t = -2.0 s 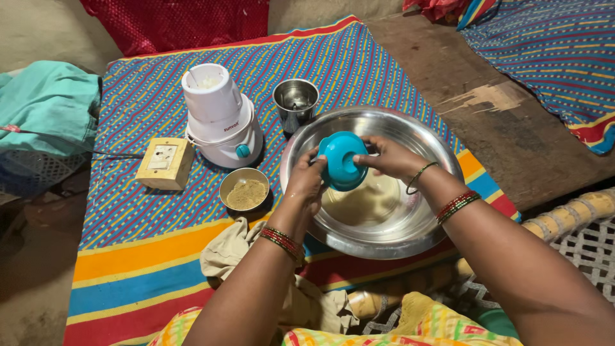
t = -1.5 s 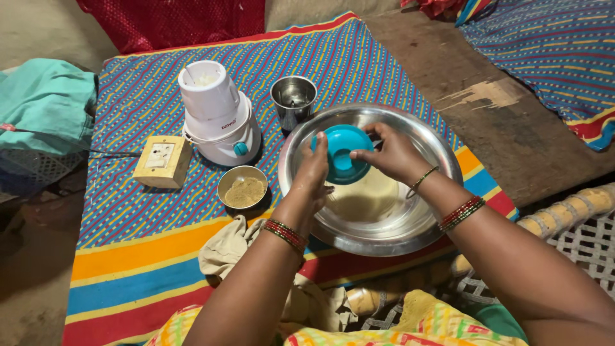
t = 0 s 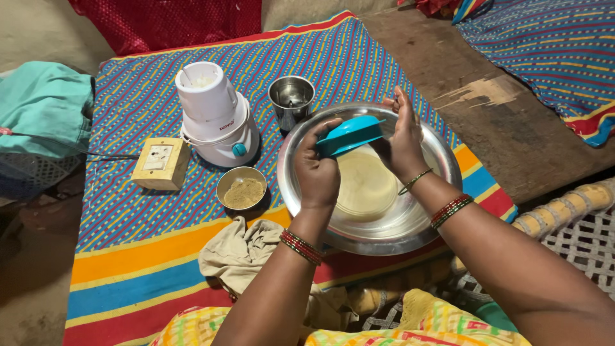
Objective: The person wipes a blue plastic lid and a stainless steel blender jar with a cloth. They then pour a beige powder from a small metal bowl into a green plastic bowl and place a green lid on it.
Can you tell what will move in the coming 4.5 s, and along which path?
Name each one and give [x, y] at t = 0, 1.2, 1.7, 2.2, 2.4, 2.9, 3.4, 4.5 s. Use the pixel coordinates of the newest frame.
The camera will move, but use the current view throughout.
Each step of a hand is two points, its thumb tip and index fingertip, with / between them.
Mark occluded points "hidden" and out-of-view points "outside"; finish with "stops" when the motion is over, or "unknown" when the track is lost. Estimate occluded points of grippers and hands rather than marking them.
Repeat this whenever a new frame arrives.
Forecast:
blue plastic lid: [350, 136] [313, 142] [305, 160] [303, 167] [305, 168] [306, 169] [309, 169] [311, 172]
large steel basin: [369, 179] [369, 179] [369, 179] [372, 183] [372, 182] [415, 164] [471, 140] [516, 126]
left hand: [329, 159]/[336, 124] [311, 163]/[290, 136] [299, 170]/[298, 160] [295, 178]/[291, 169] [297, 179]/[292, 170] [297, 180]/[291, 172] [301, 180]/[296, 175] [303, 182]/[297, 175]
right hand: [361, 134]/[402, 89] [376, 130]/[379, 127] [409, 166]/[435, 125] [437, 190]/[431, 195] [437, 198]/[435, 199] [476, 199]/[471, 200] [514, 185]/[511, 183] [527, 164]/[522, 163]

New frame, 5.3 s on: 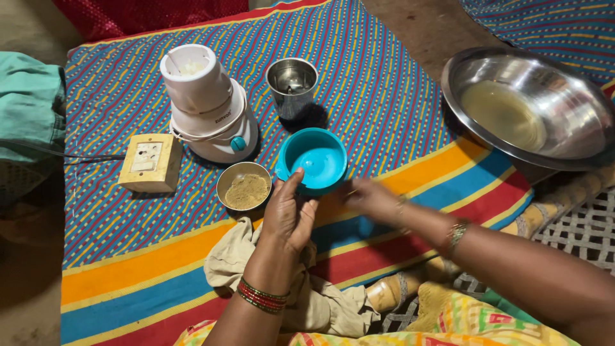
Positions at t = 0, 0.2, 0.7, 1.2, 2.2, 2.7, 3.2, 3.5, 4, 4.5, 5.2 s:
blue plastic lid: [313, 161] [303, 157] [297, 154] [325, 178] [321, 185] [324, 194] [334, 189] [333, 186] [327, 174] [330, 181] [354, 184]
beige cloth: [293, 285] [292, 286] [353, 253] [443, 137] [358, 185] [365, 178] [370, 175] [370, 187] [348, 229] [361, 192] [385, 228]
left hand: [298, 172]/[294, 166] [285, 165]/[286, 164] [267, 161]/[279, 150] [299, 164]/[309, 156] [304, 169]/[327, 159] [308, 162]/[348, 170] [329, 174]/[330, 159] [334, 182]/[330, 160] [329, 177]/[321, 153] [311, 154]/[338, 162] [362, 225]/[350, 164]
right hand: [348, 202]/[340, 195] [300, 260]/[296, 248] [377, 186]/[369, 182] [471, 74]/[462, 78] [343, 209]/[334, 196] [348, 233]/[329, 216] [347, 212]/[350, 200] [345, 211]/[355, 215] [347, 177]/[328, 170] [341, 227]/[326, 207] [376, 189]/[371, 194]

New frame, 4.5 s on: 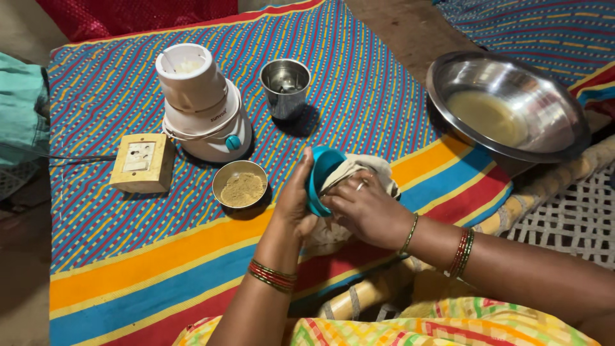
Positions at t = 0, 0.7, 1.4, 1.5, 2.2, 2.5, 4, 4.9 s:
blue plastic lid: [326, 178] [351, 178] [332, 195] [330, 193] [335, 200] [337, 197] hidden [315, 152]
beige cloth: [356, 187] [381, 220] [364, 228] [364, 226] [366, 236] [370, 232] [335, 158] [334, 157]
left hand: [307, 150]/[332, 159] [361, 216]/[348, 158] [261, 150]/[296, 185] [262, 163]/[296, 187] [263, 156]/[307, 193] [279, 151]/[320, 185] [314, 162]/[324, 148] [298, 164]/[320, 152]
right hand: [336, 222]/[322, 202] [371, 183]/[366, 189] [365, 180]/[369, 194] [370, 178]/[373, 193] [361, 189]/[368, 199] [361, 184]/[369, 196] [306, 179]/[302, 152] [326, 193]/[313, 174]

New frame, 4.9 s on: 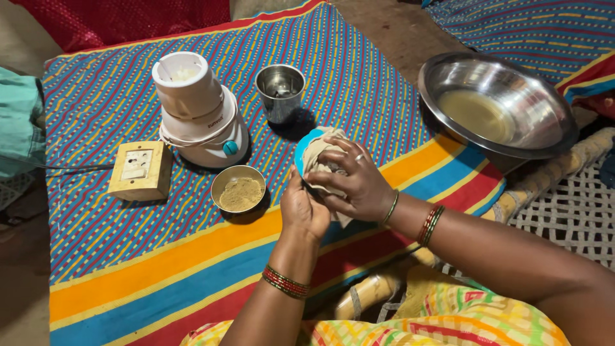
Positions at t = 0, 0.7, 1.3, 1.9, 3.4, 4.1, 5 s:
blue plastic lid: [309, 154] [321, 159] [310, 160] [312, 180] [322, 186] [325, 183] [322, 165]
beige cloth: [329, 159] [349, 193] [345, 191] [338, 149] [352, 198] stops
left hand: [293, 167]/[314, 154] [305, 167]/[319, 161] [271, 159]/[299, 153] [280, 153]/[321, 149] [338, 186]/[333, 158] [328, 187]/[328, 165] [311, 182]/[311, 149]
right hand: [321, 194]/[309, 176] [345, 139]/[338, 130] [329, 173]/[331, 148] [339, 148]/[338, 127] [329, 186]/[321, 171] [339, 185]/[339, 169] [347, 166]/[353, 154]

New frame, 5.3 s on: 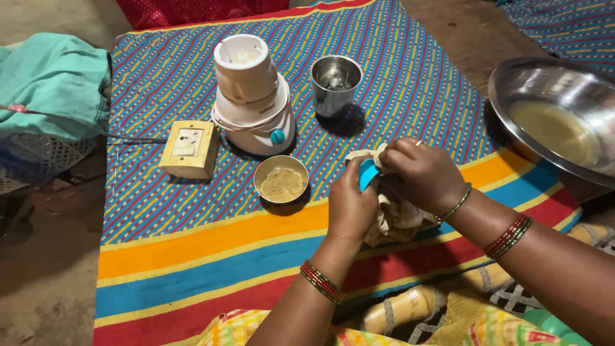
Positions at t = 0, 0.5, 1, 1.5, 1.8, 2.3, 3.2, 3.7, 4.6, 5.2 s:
blue plastic lid: [369, 175] [354, 159] [353, 161] [339, 156] [330, 161] [323, 165] [338, 168] [340, 157] [343, 157] [337, 175]
beige cloth: [394, 207] [384, 204] [388, 205] [373, 200] [376, 198] [390, 191] [380, 205] [377, 197] [398, 201] [391, 186]
left hand: [368, 182]/[369, 154] [348, 173]/[340, 140] [346, 174]/[353, 144] [331, 164]/[322, 141] [322, 157]/[311, 139] [310, 144]/[318, 137] [324, 148]/[334, 138] [324, 144]/[332, 133] [325, 146]/[335, 133] [319, 148]/[336, 144]
right hand: [382, 179]/[388, 160] [377, 161]/[388, 160] [370, 162]/[384, 149] [360, 160]/[374, 158] [365, 160]/[373, 147] [330, 164]/[329, 147] [342, 192]/[338, 172] [341, 185]/[336, 177] [346, 180]/[346, 176] [331, 219]/[326, 194]

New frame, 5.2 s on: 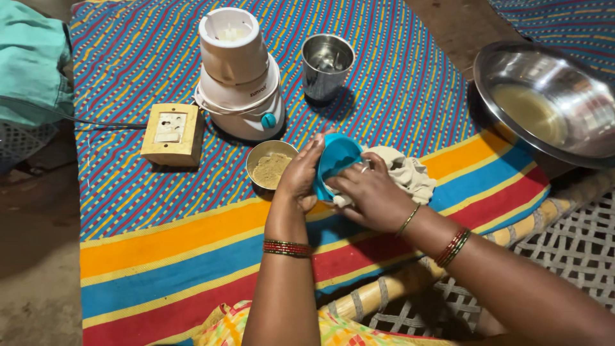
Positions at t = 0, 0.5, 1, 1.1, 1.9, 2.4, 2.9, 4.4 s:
blue plastic lid: [338, 163] [354, 154] [336, 136] [337, 136] [351, 128] [368, 114] [413, 102] [412, 112]
beige cloth: [396, 175] [379, 186] [392, 172] [391, 173] [399, 169] [406, 176] [410, 171] [422, 167]
left hand: [320, 135]/[336, 130] [317, 140]/[332, 139] [320, 144]/[333, 138] [321, 144]/[348, 142] [331, 140]/[352, 133] [359, 110]/[363, 115] [408, 123]/[411, 123] [367, 132]/[377, 139]
right hand: [334, 209]/[329, 183] [391, 147]/[376, 142] [347, 171]/[345, 146] [335, 181]/[334, 159] [346, 168]/[346, 149] [365, 176]/[370, 157] [354, 182]/[360, 165] [397, 140]/[383, 122]

